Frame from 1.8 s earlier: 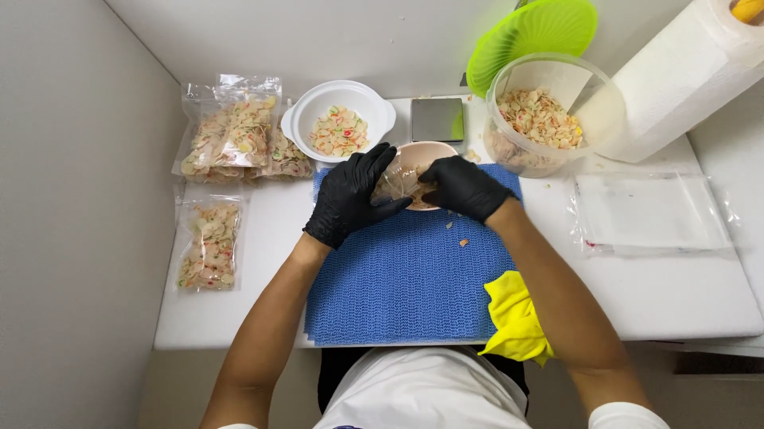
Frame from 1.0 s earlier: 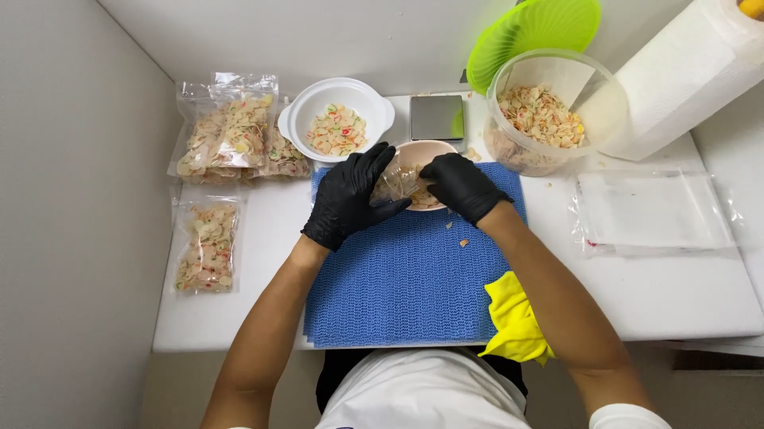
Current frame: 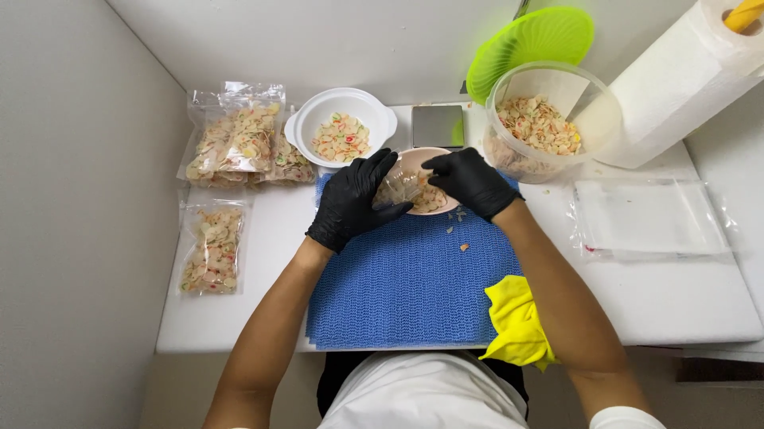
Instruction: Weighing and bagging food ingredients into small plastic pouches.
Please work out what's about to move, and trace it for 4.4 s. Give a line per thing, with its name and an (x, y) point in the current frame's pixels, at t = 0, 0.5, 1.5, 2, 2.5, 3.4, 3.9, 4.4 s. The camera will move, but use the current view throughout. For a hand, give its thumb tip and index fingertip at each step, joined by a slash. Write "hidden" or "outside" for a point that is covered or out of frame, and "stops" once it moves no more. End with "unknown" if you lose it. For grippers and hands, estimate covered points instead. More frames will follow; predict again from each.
right hand: (430, 179)/(423, 168) (412, 161)/(415, 151) (417, 163)/(407, 152) (423, 180)/(419, 179) (426, 186)/(424, 169) (422, 189)/(417, 182) (418, 154)/(417, 144) (419, 188)/(413, 185)

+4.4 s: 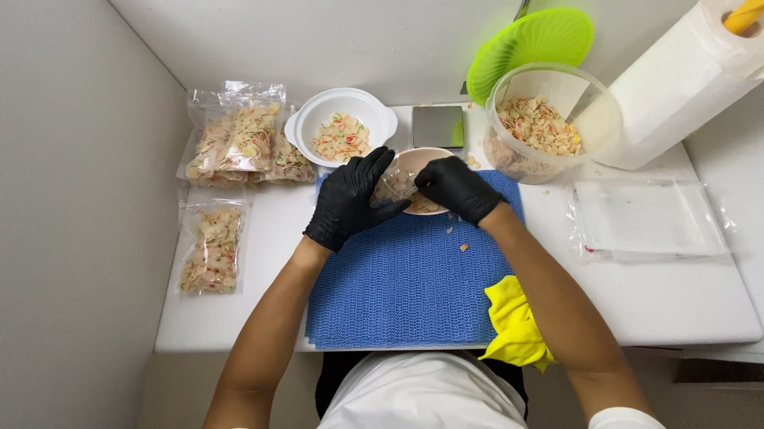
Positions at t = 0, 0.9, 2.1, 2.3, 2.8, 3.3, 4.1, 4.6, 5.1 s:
clear plastic pouch partly filled with food flakes: (390, 187) (363, 180) (384, 186) (388, 184) (387, 183) (370, 180) (383, 185) stops
left hand: (406, 198)/(396, 150) (389, 181)/(360, 128) (405, 194)/(394, 146) (407, 194)/(396, 146) (408, 194)/(394, 145) (395, 183)/(378, 134) (403, 192)/(392, 145) stops
right hand: (419, 188)/(413, 185) (417, 203)/(413, 185) (423, 165)/(424, 157) (410, 156)/(417, 143) (403, 152)/(407, 142) (411, 184)/(410, 172) (426, 183)/(423, 176) (418, 151)/(422, 146) (410, 201)/(407, 191)

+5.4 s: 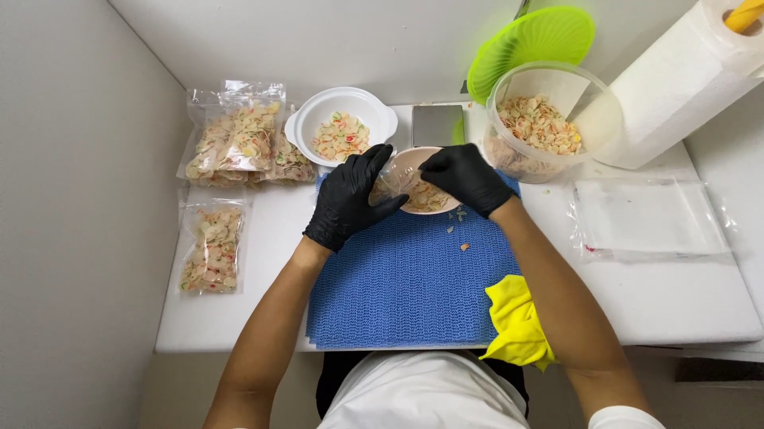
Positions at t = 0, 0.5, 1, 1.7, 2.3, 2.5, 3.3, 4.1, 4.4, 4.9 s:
right hand: (420, 175)/(420, 170) (422, 196)/(420, 187) (425, 172)/(426, 167) (421, 187)/(417, 185) (429, 192)/(428, 181) (429, 187)/(420, 182) (420, 195)/(414, 190) (409, 199)/(409, 189) (426, 172)/(423, 165) (411, 190)/(408, 189)

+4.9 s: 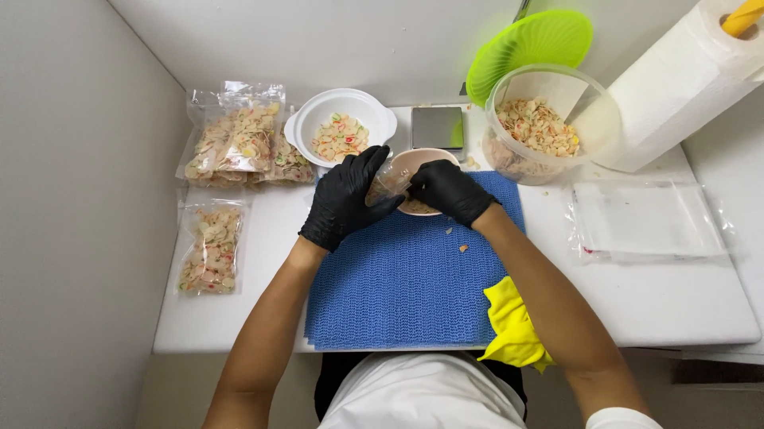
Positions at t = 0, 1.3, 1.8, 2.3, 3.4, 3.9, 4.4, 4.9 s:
right hand: (411, 192)/(408, 191) (430, 200)/(425, 192) (429, 186)/(419, 175) (416, 195)/(412, 183) (421, 163)/(422, 160) (426, 198)/(420, 186) (419, 159)/(418, 150) (422, 177)/(419, 173)

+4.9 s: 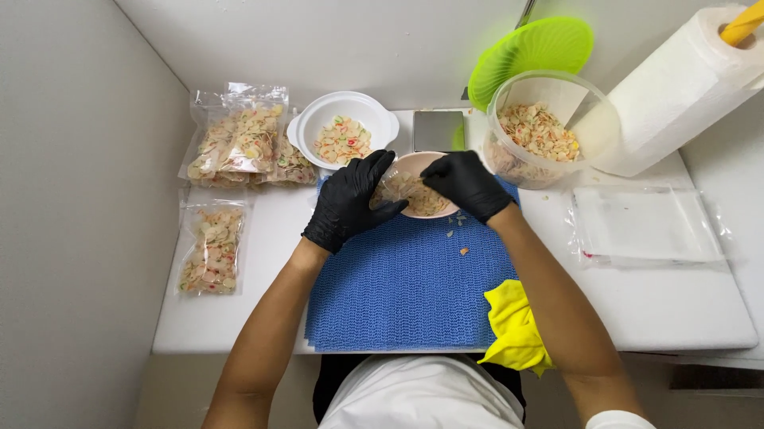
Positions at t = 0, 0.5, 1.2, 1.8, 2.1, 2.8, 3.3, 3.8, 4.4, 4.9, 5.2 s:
clear plastic pouch partly filled with food flakes: (389, 189) (390, 188) (374, 178) (374, 187) (384, 188) stops
left hand: (402, 199)/(395, 152) (400, 198)/(396, 153) (394, 188)/(372, 136) (398, 197)/(386, 143) (400, 202)/(391, 145) (398, 199)/(393, 150) stops
right hand: (423, 179)/(421, 176) (406, 207)/(406, 189) (433, 143)/(438, 138) (423, 186)/(422, 174) (421, 197)/(417, 196) (412, 202)/(411, 192) (432, 179)/(424, 169) (416, 164)/(418, 156) (427, 176)/(421, 171) (419, 199)/(415, 185) (421, 176)/(419, 171)

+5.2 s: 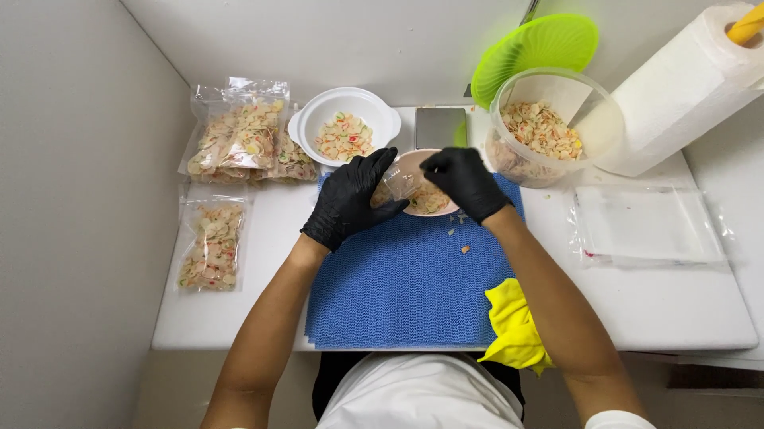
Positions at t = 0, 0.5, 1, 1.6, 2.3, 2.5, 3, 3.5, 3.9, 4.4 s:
right hand: (423, 174)/(421, 169) (426, 196)/(420, 185) (405, 175)/(404, 162) (431, 181)/(424, 175) (431, 185)/(423, 183) (411, 167)/(411, 158) (412, 198)/(413, 195) (426, 162)/(429, 158) (416, 191)/(414, 188) (425, 164)/(425, 156)

